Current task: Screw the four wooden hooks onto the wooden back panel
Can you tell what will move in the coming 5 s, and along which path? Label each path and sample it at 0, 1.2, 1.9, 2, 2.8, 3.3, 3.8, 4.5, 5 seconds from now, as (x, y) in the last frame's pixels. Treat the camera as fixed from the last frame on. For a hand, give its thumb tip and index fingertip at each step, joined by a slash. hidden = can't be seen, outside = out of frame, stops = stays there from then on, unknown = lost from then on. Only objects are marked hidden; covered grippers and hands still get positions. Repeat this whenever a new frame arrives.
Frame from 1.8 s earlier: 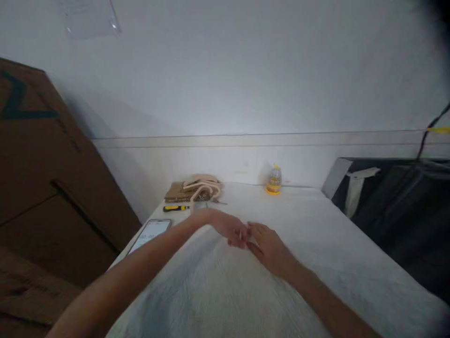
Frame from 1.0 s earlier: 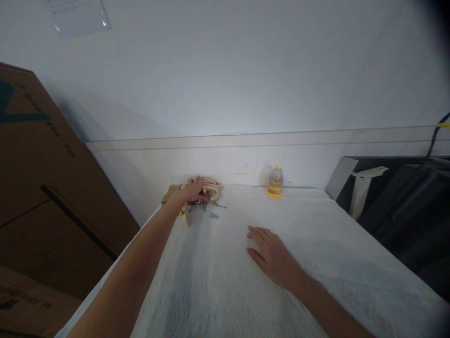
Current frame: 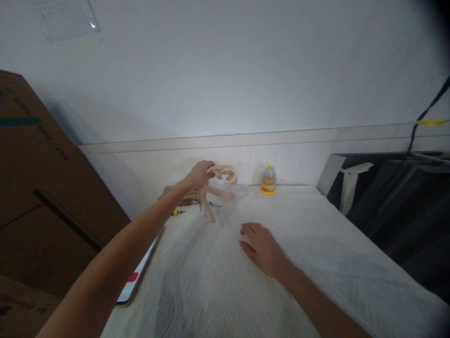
bunch of wooden hooks: (218, 180) (257, 230) (262, 278) stops
yellow and black screwdriver: (177, 212) (177, 212) (177, 212) (177, 212) (177, 212) (177, 212) (158, 215) (199, 265) (199, 265)
handful of metal screws: (208, 211) (208, 211) (211, 210) (212, 210) (213, 227) (211, 241) (213, 259) stops
left hand: (213, 175)/(214, 172) (249, 225)/(246, 219) (223, 214)/(219, 206) (219, 212)/(214, 203) (220, 215)/(223, 211) (220, 241)/(221, 241) (182, 212)/(187, 212) (199, 222)/(195, 211) (174, 196)/(165, 200)
right hand: (246, 238)/(240, 235) (311, 215)/(307, 212) (289, 217)/(285, 216) stops

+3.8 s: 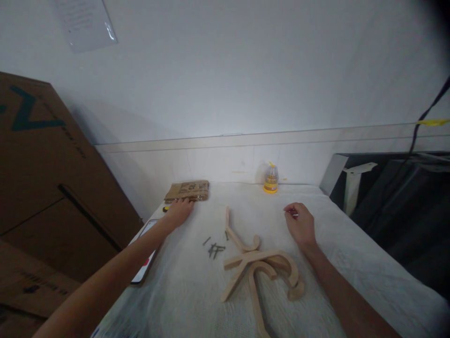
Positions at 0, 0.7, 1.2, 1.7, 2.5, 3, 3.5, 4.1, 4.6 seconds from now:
wooden hook: (237, 239) (237, 239) (237, 239) (237, 239) (237, 239) (236, 240) (254, 225) (266, 214) (223, 193)
taped brown cardboard panel: (188, 191) (188, 191) (190, 191) (202, 189) (230, 186) (229, 187) (229, 184) (229, 183) (233, 185)
yellow and black screwdriver: (167, 208) (203, 254) stops
left hand: (188, 207)/(193, 207) (204, 217)/(200, 207) (180, 193)/(172, 197) unknown
right hand: (288, 213)/(285, 212) (287, 213)/(284, 212) (286, 213)/(283, 212) (286, 213)/(283, 212) (280, 215)/(278, 214) (257, 251)/(249, 239) (259, 237)/(264, 234) (263, 234)/(262, 232) (232, 215)/(225, 214)

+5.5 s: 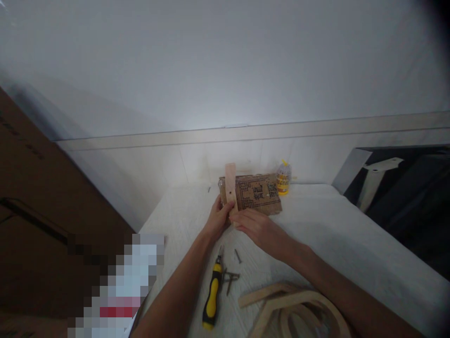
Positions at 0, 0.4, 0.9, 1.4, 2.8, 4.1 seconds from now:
metal screw: (238, 255) (238, 255) (238, 255) (238, 255) (236, 257) (236, 192)
right hand: (236, 226)/(223, 222) (236, 226)/(225, 223) (238, 225)/(226, 222) (239, 225)/(230, 224) (239, 258)/(238, 266) (235, 195)/(237, 195)

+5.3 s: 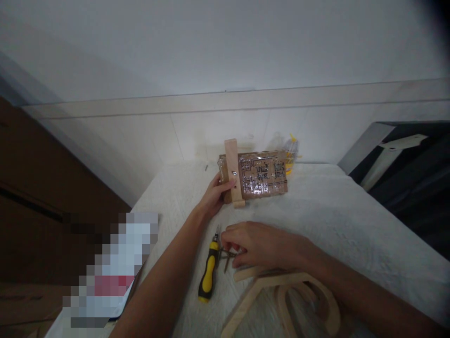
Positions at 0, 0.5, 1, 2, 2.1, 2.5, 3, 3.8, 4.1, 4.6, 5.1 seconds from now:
wooden hook: (234, 174) (235, 173) (234, 173) (234, 174) (234, 174) (234, 174) (233, 173) (236, 170) (240, 172) (243, 175) (244, 179)
taped brown cardboard panel: (255, 176) (254, 175) (252, 173) (253, 171) (253, 171) (253, 171) (251, 171) (249, 163) (242, 163) stops
yellow and black screwdriver: (210, 268) (210, 268) (210, 268) (210, 268) (210, 268) (210, 268) (210, 268) (259, 182) (273, 191) (277, 198) (280, 200)
left hand: (238, 182)/(235, 171) (238, 181)/(235, 172) (238, 181)/(235, 172) (238, 181)/(235, 173) (238, 181)/(235, 173) (238, 182)/(235, 173) (237, 180)/(234, 172) (238, 178)/(231, 172) (241, 182)/(229, 178) (247, 186)/(231, 181) (244, 186)/(234, 175)
right hand: (233, 267)/(231, 256) (237, 234)/(240, 242) (246, 186)/(246, 184) (229, 190)/(244, 186) (229, 190)/(243, 186) (226, 190)/(240, 189) (233, 182)/(244, 183) (242, 193)/(250, 186) (269, 195)/(276, 189) (280, 204)/(279, 200) (284, 205)/(281, 201)

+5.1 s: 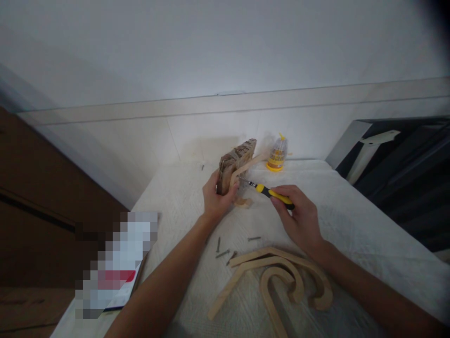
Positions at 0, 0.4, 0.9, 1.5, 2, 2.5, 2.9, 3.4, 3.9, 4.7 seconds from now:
right hand: (273, 198)/(270, 194) (272, 198)/(276, 202) (276, 200)/(275, 202) (270, 203)/(277, 200) (272, 204)/(279, 203) (273, 202)/(275, 203) (273, 202)/(278, 202) (274, 203)/(279, 202) (275, 202)/(278, 201) (272, 204)/(277, 199)

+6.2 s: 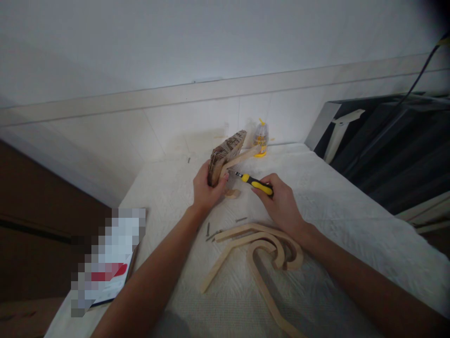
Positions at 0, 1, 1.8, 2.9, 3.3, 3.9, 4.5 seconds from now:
taped brown cardboard panel: (226, 154) (227, 154) (228, 155) (229, 156) (228, 155) (225, 154) (241, 160)
yellow and black screwdriver: (255, 184) (254, 183) (253, 184) (252, 185) (252, 184) (251, 181) (265, 181)
left hand: (228, 175)/(218, 161) (228, 175)/(219, 162) (229, 176)/(219, 161) (229, 176)/(220, 161) (229, 176)/(220, 161) (228, 175)/(216, 164) (232, 176)/(220, 171)
right hand: (254, 188)/(259, 188) (255, 189)/(259, 186) (252, 189)/(254, 187) (252, 190)/(257, 185) (254, 188)/(254, 185) (254, 189)/(258, 182) (258, 183)/(268, 184)

